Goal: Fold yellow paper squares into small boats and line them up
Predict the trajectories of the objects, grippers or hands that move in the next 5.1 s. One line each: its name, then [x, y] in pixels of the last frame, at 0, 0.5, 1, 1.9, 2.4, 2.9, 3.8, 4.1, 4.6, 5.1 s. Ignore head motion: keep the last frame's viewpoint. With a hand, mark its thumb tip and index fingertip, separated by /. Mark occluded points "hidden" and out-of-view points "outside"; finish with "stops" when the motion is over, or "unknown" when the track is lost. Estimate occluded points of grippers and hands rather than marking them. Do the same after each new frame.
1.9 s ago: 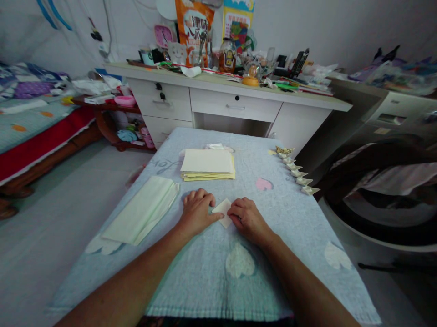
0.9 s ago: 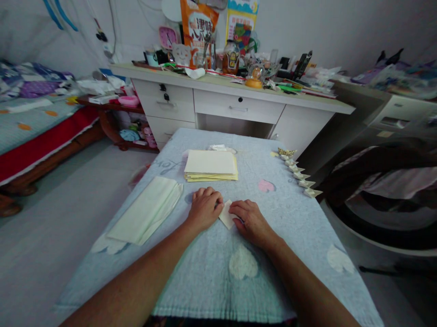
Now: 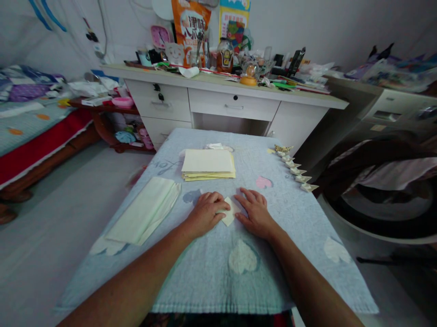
left hand: [225, 215]/[230, 211] [225, 216]/[231, 215] [227, 228]/[229, 216] [226, 218]/[228, 215] [225, 212]/[225, 213] [219, 213]/[219, 212] [219, 207]/[216, 209] stops
right hand: [237, 214]/[234, 197] [236, 223]/[231, 214] [233, 221]/[231, 214] [232, 211]/[230, 214] [234, 211]/[234, 212] [235, 211]/[234, 213] [236, 207]/[238, 210] stops

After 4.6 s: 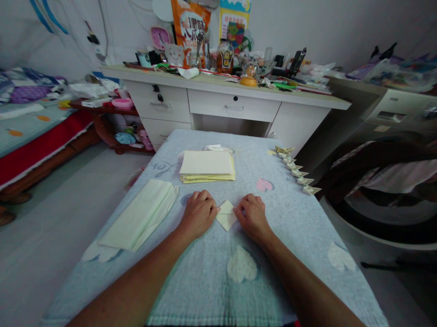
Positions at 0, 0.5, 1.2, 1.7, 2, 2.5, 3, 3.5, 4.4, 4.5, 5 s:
left hand: [218, 208]/[215, 213] [218, 208]/[215, 212] [218, 207]/[215, 211] [218, 208]/[215, 211] [218, 207]/[215, 210] [224, 214]/[230, 211] [229, 221]/[232, 218] stops
right hand: [236, 208]/[238, 213] [236, 208]/[239, 213] [236, 208]/[239, 212] [236, 207]/[238, 212] [236, 207]/[238, 212] [236, 207]/[239, 212] [236, 207]/[239, 212] [236, 207]/[239, 212] [238, 208]/[242, 205] [239, 210]/[242, 205] [246, 207]/[245, 196]

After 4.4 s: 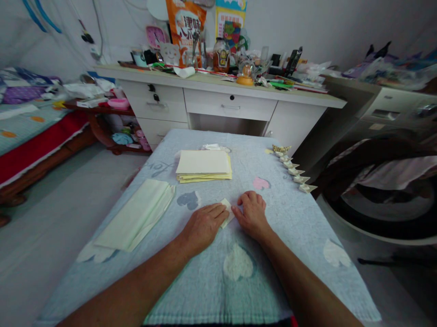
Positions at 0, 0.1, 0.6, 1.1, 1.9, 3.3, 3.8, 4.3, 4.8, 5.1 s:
left hand: [223, 218]/[230, 215] [224, 219]/[230, 215] [224, 219]/[229, 216] [222, 216]/[225, 217] [207, 201]/[208, 203] [212, 209]/[211, 209] stops
right hand: [235, 207]/[238, 204] [236, 209]/[238, 204] [243, 206]/[242, 195] [231, 209]/[230, 193] [226, 217]/[216, 212] [225, 218]/[215, 212] [225, 219]/[213, 212] [226, 219]/[212, 210] [234, 218]/[220, 213] [244, 219]/[227, 216]

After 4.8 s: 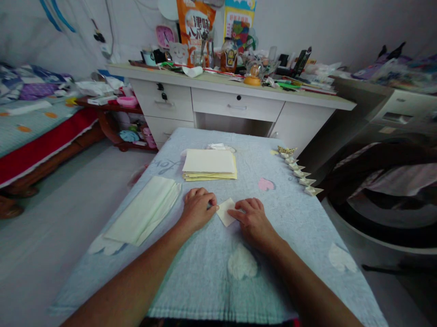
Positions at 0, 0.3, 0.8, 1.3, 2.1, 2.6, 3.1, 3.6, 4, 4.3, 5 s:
left hand: [217, 207]/[214, 206] [216, 208]/[214, 207] [217, 207]/[222, 204] [225, 208]/[228, 205] [227, 208]/[228, 199] [221, 216]/[229, 216] [222, 212]/[221, 215] [221, 207]/[218, 210] [220, 206]/[216, 210] [220, 206]/[216, 210] [223, 207]/[230, 204]
right hand: [239, 218]/[225, 212] [248, 219]/[231, 215] [236, 210]/[238, 205] [236, 211]/[236, 206] [240, 209]/[235, 207] [239, 214]/[232, 213] [236, 214]/[235, 213] [237, 209]/[236, 212] stops

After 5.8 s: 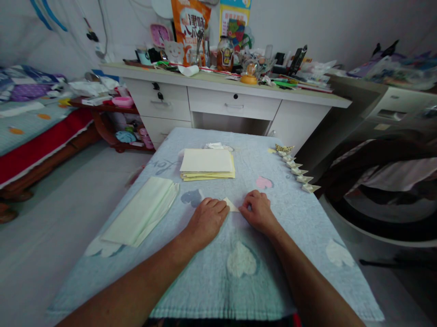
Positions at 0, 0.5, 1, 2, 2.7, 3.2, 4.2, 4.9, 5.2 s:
left hand: [226, 215]/[230, 212] [226, 213]/[230, 210] [227, 208]/[229, 208] [219, 210]/[216, 205] [215, 205]/[215, 206] [222, 210]/[215, 206] [220, 208]/[219, 207] [229, 208]/[226, 200] [228, 203]/[227, 200]
right hand: [242, 206]/[244, 210] [234, 206]/[234, 191] [230, 205]/[232, 192] [231, 206]/[233, 193] [231, 206]/[232, 193] [225, 207]/[232, 191] [232, 209]/[231, 202] [236, 203]/[237, 206] [235, 204]/[237, 204]

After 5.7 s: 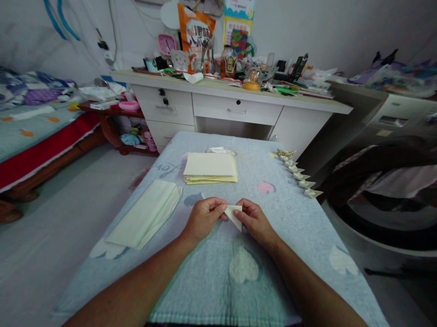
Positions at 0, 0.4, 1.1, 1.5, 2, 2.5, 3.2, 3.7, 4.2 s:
left hand: [226, 206]/[228, 207] [218, 196]/[226, 194] [233, 217]/[237, 203] [232, 217]/[235, 203] [236, 218]/[232, 201] [230, 210]/[229, 200] [230, 208]/[226, 199] [231, 209]/[228, 199] [235, 216]/[232, 219]
right hand: [234, 212]/[238, 215] [236, 211]/[238, 215] [236, 207]/[238, 210] [232, 213]/[236, 210] [235, 213]/[238, 211] [239, 212]/[235, 204] [239, 216]/[232, 212] [236, 209]/[238, 215] [237, 210]/[237, 212]

